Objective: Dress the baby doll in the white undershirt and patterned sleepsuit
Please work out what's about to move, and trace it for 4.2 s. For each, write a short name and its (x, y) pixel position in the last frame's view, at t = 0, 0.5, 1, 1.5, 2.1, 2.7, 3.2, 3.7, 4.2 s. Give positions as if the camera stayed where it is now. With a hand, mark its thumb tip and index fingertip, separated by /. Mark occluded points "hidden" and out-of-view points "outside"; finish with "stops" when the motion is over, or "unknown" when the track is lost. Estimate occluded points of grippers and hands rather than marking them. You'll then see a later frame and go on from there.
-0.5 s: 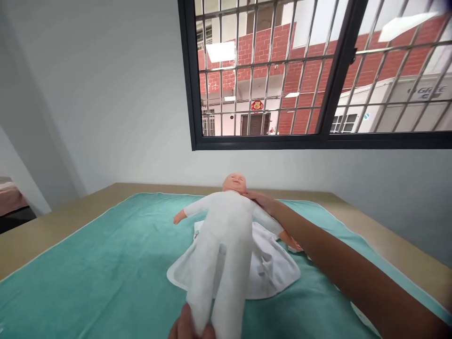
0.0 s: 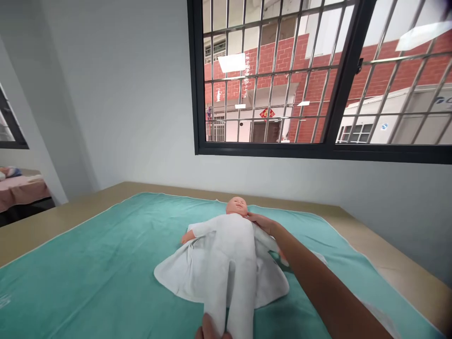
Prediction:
baby doll with white cloth body: (234, 241) (227, 243) (226, 236) (218, 246) (218, 247) (213, 253) (216, 249) (231, 250) (234, 251)
white patterned baby shirt: (198, 271) (198, 271) (202, 261) (203, 261) (204, 261) (196, 269) (193, 264) (199, 261) (200, 256)
right hand: (243, 218)/(238, 214) (241, 211)/(242, 205) (198, 239)/(198, 229) (202, 223)/(204, 218) (203, 204)/(206, 207) (191, 231)/(191, 223) (195, 226)/(194, 226) (215, 221)/(213, 220) (224, 222)/(217, 218)

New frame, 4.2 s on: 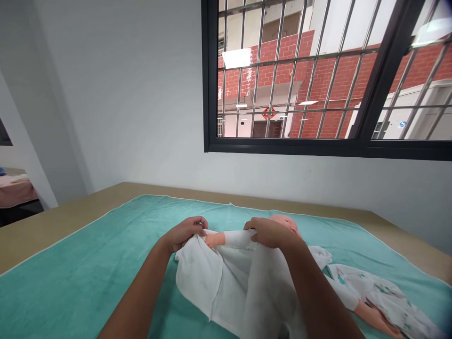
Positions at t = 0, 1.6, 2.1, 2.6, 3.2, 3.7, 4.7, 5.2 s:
baby doll with white cloth body: (272, 278) (270, 272) (266, 276) (261, 281) (250, 284) (259, 286) (259, 284) (260, 269)
white patterned baby shirt: (222, 281) (225, 285) (225, 283) (228, 278) (219, 278) (238, 294) (236, 286) (241, 268)
left hand: (205, 235)/(205, 229) (230, 250)/(227, 241) (222, 245)/(225, 232) (237, 236)/(239, 231) (233, 229)/(235, 225) (229, 244)/(235, 242) (220, 263)/(223, 251) (284, 297)/(294, 286)
right hand: (255, 238)/(245, 232) (290, 233)/(301, 253) unknown

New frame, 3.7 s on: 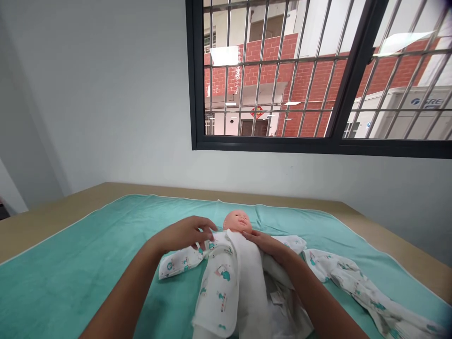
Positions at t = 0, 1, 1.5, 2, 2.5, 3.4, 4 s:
baby doll with white cloth body: (242, 273) (242, 272) (242, 258) (245, 263) (249, 258) (237, 257) (234, 255)
white patterned baby shirt: (220, 281) (220, 275) (224, 258) (236, 265) (285, 302) (313, 293) (314, 294)
left hand: (212, 236)/(219, 234) (205, 256)/(209, 244) (262, 280)/(271, 269) (304, 301)/(299, 279) (295, 273)/(309, 265) (281, 264)/(280, 257) (281, 263)/(276, 260)
right hand: (244, 233)/(240, 234) (247, 234)/(242, 237) (289, 265)/(285, 257) (293, 269)/(290, 269) (308, 251)/(301, 256) (331, 240)/(328, 247) (329, 245)/(325, 252)

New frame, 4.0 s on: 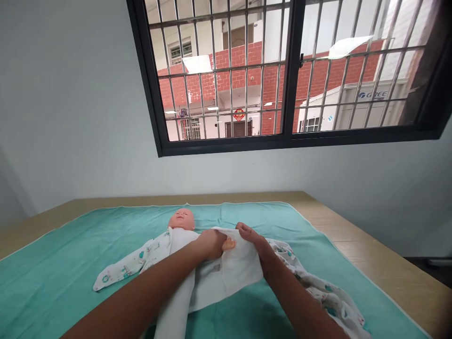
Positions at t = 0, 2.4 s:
baby doll with white cloth body: (179, 252) (160, 263)
white patterned baby shirt: (208, 271) (160, 262)
left hand: (224, 253)/(222, 251) (128, 318)/(135, 283)
right hand: (240, 229)/(244, 235) outside/(151, 298)

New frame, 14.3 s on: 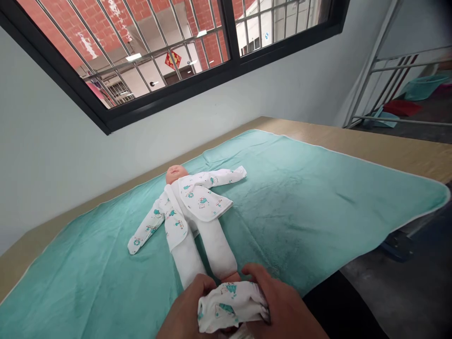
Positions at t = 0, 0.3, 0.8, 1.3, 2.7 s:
white patterned baby pants: (232, 306) (235, 308) (223, 288) (217, 265) (203, 253)
left hand: (228, 322)/(222, 298) (236, 333)/(231, 293) (210, 290)/(220, 277) (201, 245)/(210, 235) (175, 217)/(177, 212)
right hand: (255, 318)/(237, 283) (253, 317)/(236, 272) (248, 277)/(235, 259) (246, 235)/(245, 232) (183, 237)/(184, 221)

